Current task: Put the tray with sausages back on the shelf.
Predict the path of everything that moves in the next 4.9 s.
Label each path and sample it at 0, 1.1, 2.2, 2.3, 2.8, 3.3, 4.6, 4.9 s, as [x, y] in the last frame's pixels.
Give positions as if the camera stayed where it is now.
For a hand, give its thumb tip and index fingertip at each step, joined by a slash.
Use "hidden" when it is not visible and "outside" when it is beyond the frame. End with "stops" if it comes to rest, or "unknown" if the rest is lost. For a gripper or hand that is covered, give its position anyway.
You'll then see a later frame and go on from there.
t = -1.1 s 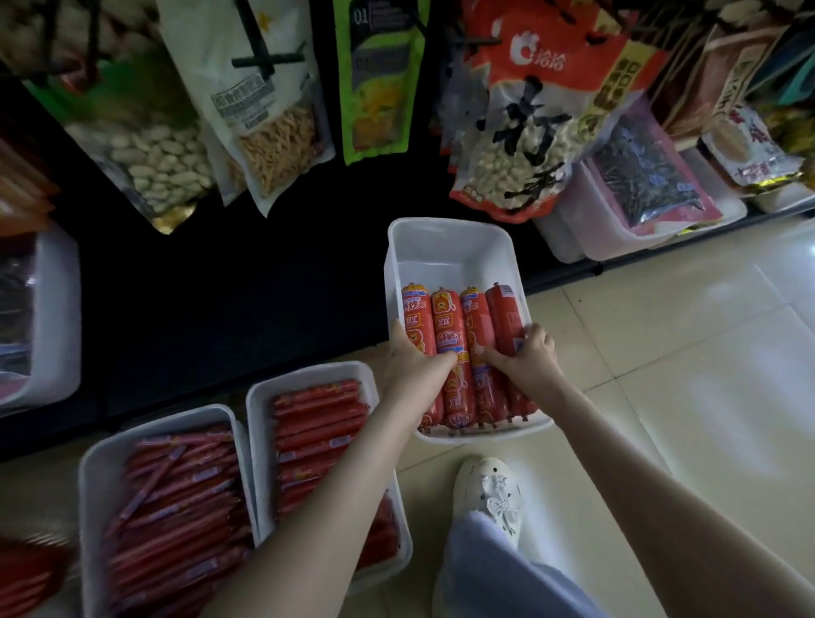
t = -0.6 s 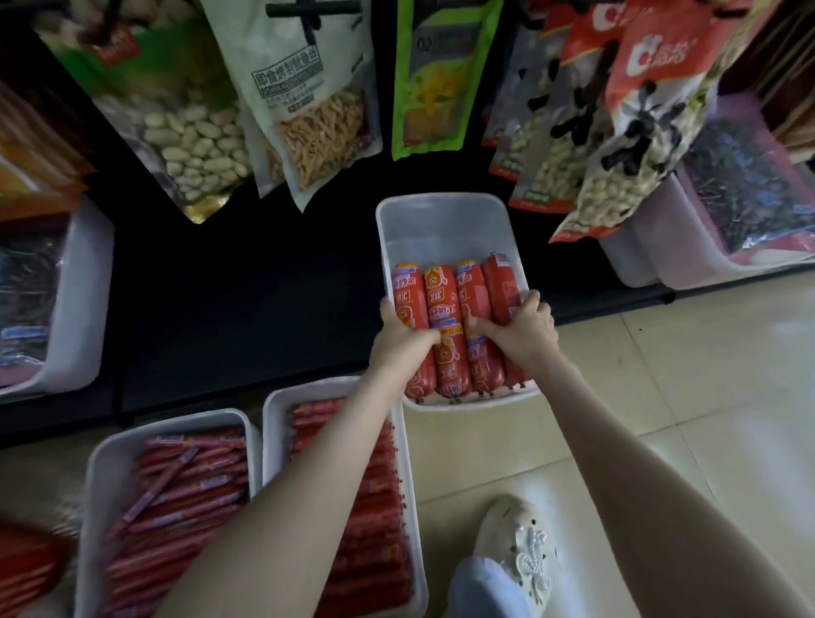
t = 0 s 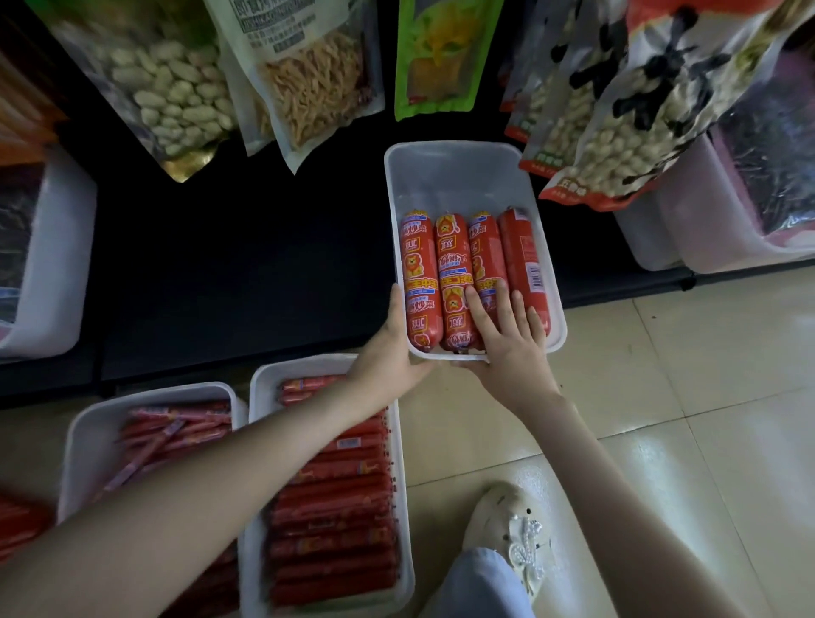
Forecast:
white tray of thick sausages: [469, 252] [558, 215] stops
white tray of neatly stacked thin sausages: [331, 491] [331, 491] [335, 474] [336, 474] [350, 461] [363, 360] [419, 217] [424, 217]
left hand: [462, 359]/[416, 276] [421, 404]/[384, 343] [318, 509]/[286, 494] [324, 510]/[296, 494] [337, 520]/[320, 484] [331, 398]/[315, 361] [404, 303]/[352, 260] [348, 337]/[304, 284]
right hand: [457, 353]/[483, 284] [459, 356]/[515, 307] [408, 479]/[421, 441] [392, 482]/[407, 446] [397, 480]/[414, 438] [419, 378]/[425, 345] [464, 301]/[480, 245] [421, 337]/[458, 283]

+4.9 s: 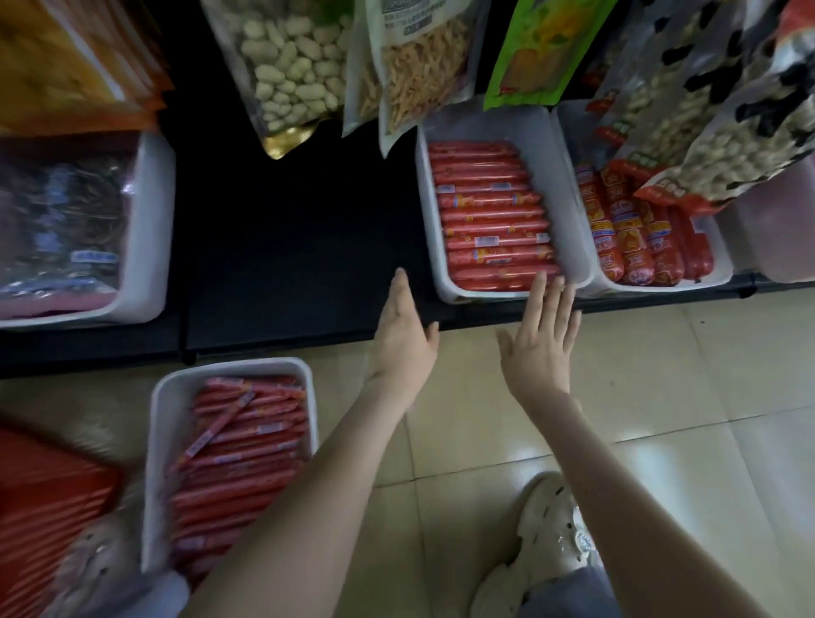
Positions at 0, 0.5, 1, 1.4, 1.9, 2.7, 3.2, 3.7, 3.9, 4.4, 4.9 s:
white tray of thin sausages with one lying diagonally: [232, 474] [256, 482] [265, 481] [267, 483] [290, 350] [278, 257] [334, 237] [355, 202] [356, 201] [353, 205] [334, 212]
left hand: [434, 321]/[396, 267] [187, 527]/[144, 516] [223, 535]/[197, 511] [178, 545]/[154, 526] [203, 381]/[180, 358] [285, 394]/[265, 292] [305, 335]/[304, 259] [342, 293]/[310, 213] [338, 297]/[319, 223] [351, 299]/[354, 245] [307, 308]/[329, 252]
right hand: [502, 326]/[549, 276] [281, 474]/[306, 444] [273, 492]/[293, 448] [282, 516]/[296, 471] [312, 343]/[315, 318] [251, 388]/[291, 286] [347, 336]/[388, 267] [376, 290]/[372, 226] [382, 296]/[370, 229] [452, 306]/[489, 231] [422, 284]/[416, 261]

